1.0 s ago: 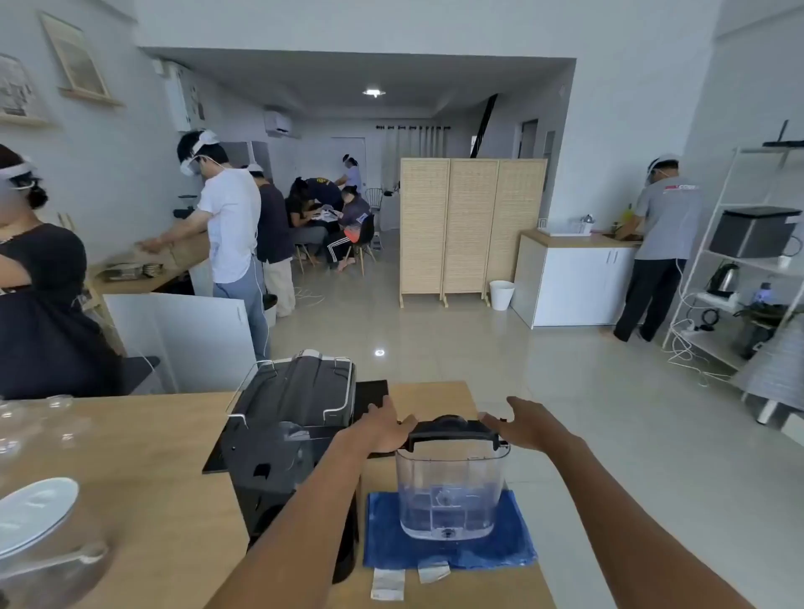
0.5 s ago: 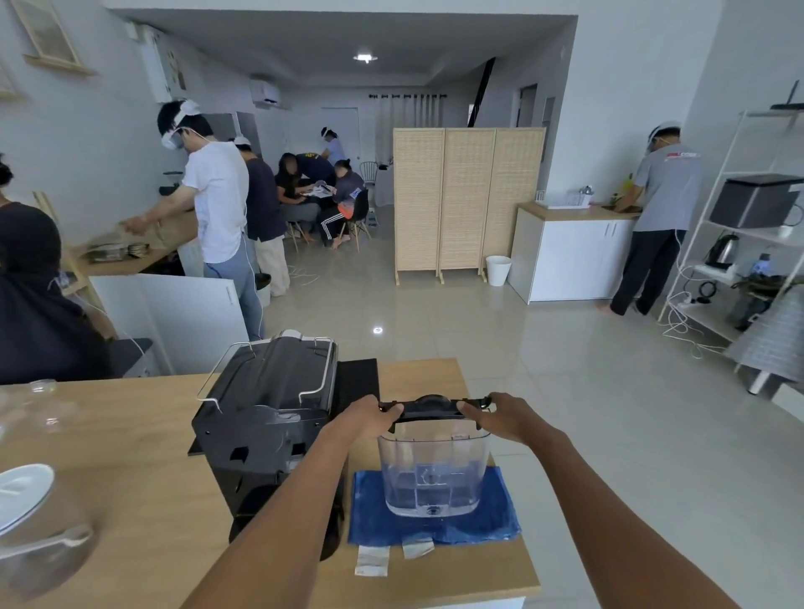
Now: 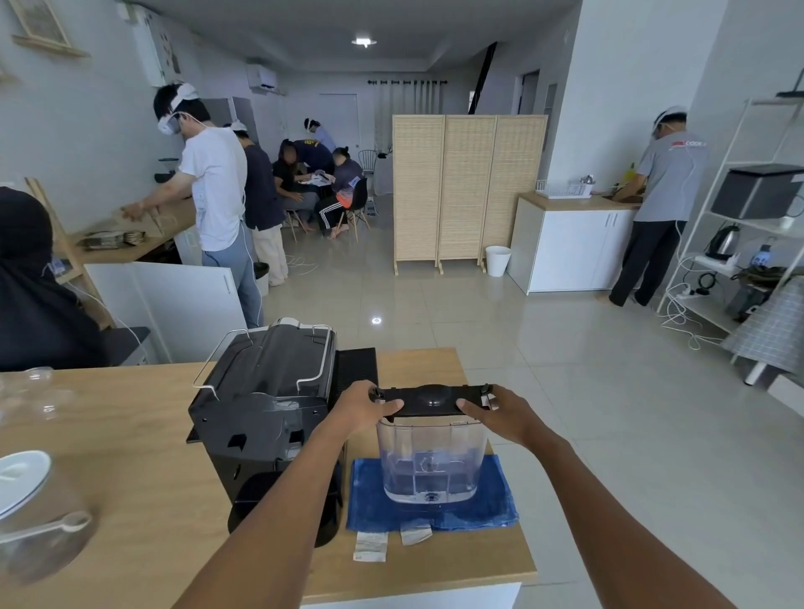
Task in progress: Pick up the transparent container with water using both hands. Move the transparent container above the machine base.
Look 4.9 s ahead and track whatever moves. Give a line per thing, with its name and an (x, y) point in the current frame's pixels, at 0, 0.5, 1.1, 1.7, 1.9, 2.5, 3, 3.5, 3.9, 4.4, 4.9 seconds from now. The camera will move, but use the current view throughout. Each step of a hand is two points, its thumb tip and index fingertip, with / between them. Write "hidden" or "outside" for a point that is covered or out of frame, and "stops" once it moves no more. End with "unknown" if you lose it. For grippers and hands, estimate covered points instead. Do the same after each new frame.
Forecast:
left hand: (402, 402)/(387, 405) (403, 404)/(386, 384) (400, 402)/(388, 370) (397, 403)/(394, 374) (395, 398)/(395, 374) (383, 379)/(392, 379) (404, 416)/(390, 385) (400, 416)/(388, 382) (401, 427)/(390, 389) (412, 442)/(390, 394) (418, 446)/(389, 393)
right hand: (459, 400)/(472, 395) (460, 401)/(471, 378) (462, 401)/(480, 363) (463, 404)/(478, 373) (470, 396)/(478, 374) (483, 374)/(471, 380) (473, 410)/(479, 380) (471, 411)/(477, 379) (472, 420)/(476, 386) (457, 451)/(475, 391) (459, 451)/(476, 393)

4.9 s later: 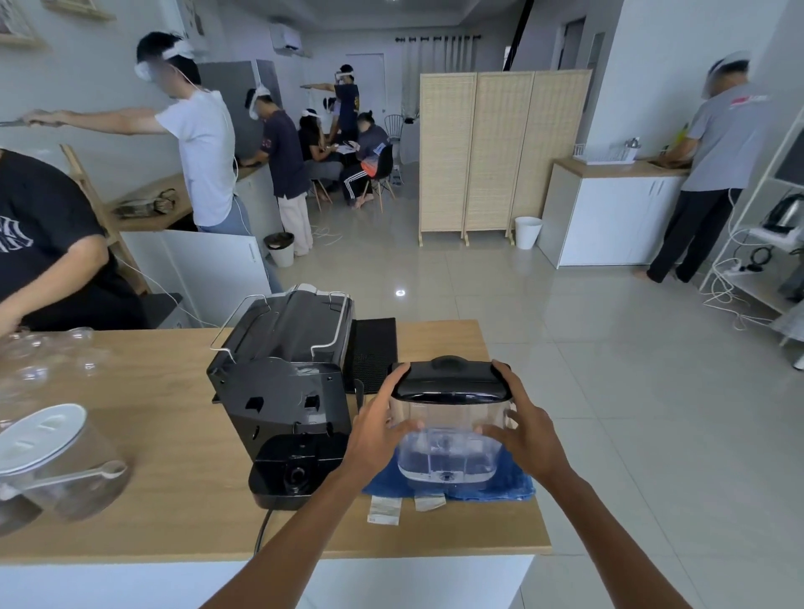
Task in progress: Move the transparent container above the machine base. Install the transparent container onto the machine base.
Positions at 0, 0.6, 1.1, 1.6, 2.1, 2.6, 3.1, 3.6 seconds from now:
transparent water tank with black lid: (450, 422) (412, 425) (308, 418) (254, 414) (254, 413) (255, 422) (262, 429) (261, 429)
left hand: (433, 417)/(404, 363) (382, 428)/(355, 359) (272, 422)/(244, 352) (230, 406)/(198, 343) (226, 403)/(204, 347) (224, 409)/(209, 358) (234, 423)/(210, 374) (232, 423)/(205, 372)
right hand: (475, 424)/(495, 366) (446, 429)/(464, 357) (348, 422)/(368, 344) (288, 409)/(315, 330) (288, 412)/(316, 337) (286, 421)/(318, 345) (289, 432)/(326, 359) (286, 434)/(328, 361)

